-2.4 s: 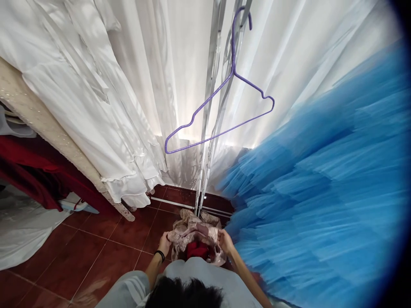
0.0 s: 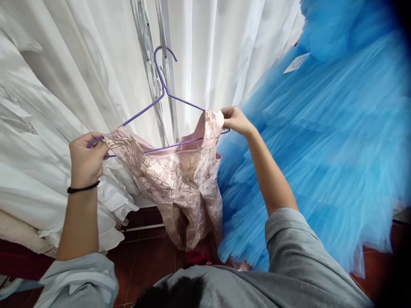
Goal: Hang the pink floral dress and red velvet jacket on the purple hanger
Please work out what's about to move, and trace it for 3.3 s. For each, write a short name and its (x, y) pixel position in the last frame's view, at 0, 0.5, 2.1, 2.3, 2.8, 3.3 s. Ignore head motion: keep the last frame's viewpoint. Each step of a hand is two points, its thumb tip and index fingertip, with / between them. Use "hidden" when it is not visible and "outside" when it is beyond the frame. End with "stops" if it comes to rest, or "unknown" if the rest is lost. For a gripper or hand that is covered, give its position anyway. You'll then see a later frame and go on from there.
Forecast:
red velvet jacket: (198, 258) (198, 258) (188, 253) (191, 258) (246, 253) (285, 246)
purple hanger: (166, 115) (165, 114) (159, 121) stops
left hand: (115, 139)/(106, 137) (110, 127)/(107, 129) unknown
right hand: (210, 123)/(215, 123) (212, 122)/(213, 124) (193, 237)/(195, 234) (209, 216)/(208, 212) (271, 181)/(257, 190) (320, 192)/(323, 197)

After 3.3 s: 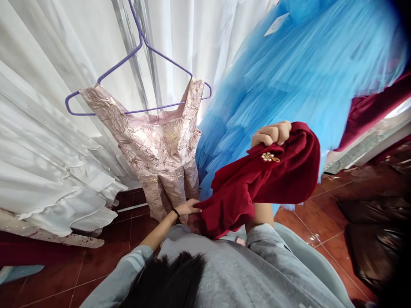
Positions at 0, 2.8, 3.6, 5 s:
red velvet jacket: (257, 181) (128, 140) (114, 134) (133, 123)
right hand: (284, 142)/(286, 143) (159, 29)/(154, 29) unknown

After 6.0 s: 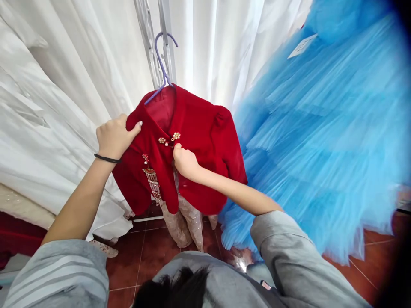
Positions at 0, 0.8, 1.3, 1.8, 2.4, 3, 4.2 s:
red velvet jacket: (183, 147) (176, 149) (180, 145) (179, 147) (167, 144) (174, 152) (177, 145)
left hand: (138, 124)/(125, 124) (161, 111)/(160, 114) (188, 151)/(176, 132) (157, 140)/(161, 139) (132, 85)/(134, 90) (169, 103)/(169, 108) (157, 141)/(153, 142)
right hand: (180, 148)/(176, 147) (170, 115)/(172, 114) unknown

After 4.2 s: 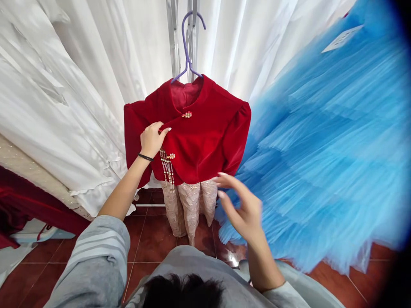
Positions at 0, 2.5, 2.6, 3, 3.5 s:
pink floral dress: (189, 204) (187, 191) (184, 183) (185, 174) (185, 169)
red velvet jacket: (187, 135) hidden hidden hidden (179, 249)
left hand: (169, 129)/(165, 130) (151, 173)/(159, 186) (152, 177)/(157, 183) (164, 185)/(163, 179) (125, 121)/(118, 104)

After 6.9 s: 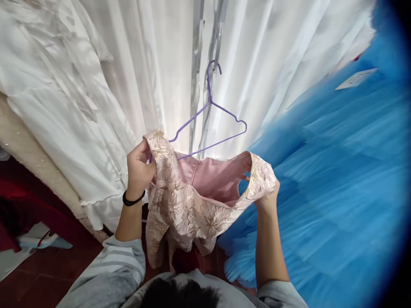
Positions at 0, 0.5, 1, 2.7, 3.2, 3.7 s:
pink floral dress: (193, 205) (202, 188) (209, 185) (198, 183) stops
red velvet jacket: (185, 261) (185, 261) (185, 261) (200, 264) (254, 266) (267, 288)
purple hanger: (207, 124) (206, 122) (206, 122) (204, 115) stops
left hand: (167, 154)/(159, 137) (157, 139)/(155, 139) (158, 134)/(155, 136) unknown
right hand: (249, 174)/(252, 163) (257, 142)/(256, 139) (256, 129)/(257, 128) (201, 243)/(202, 245) unknown

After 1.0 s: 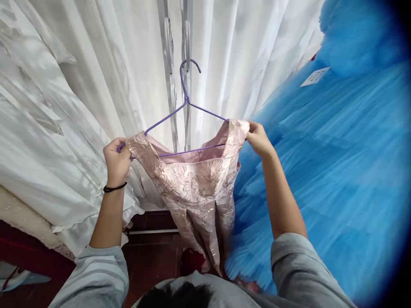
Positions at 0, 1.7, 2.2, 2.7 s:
pink floral dress: (196, 190) (186, 188) stops
red velvet jacket: (192, 261) (191, 279) (245, 268) (257, 303)
right hand: (235, 128)/(237, 127) (195, 249)/(197, 250) unknown

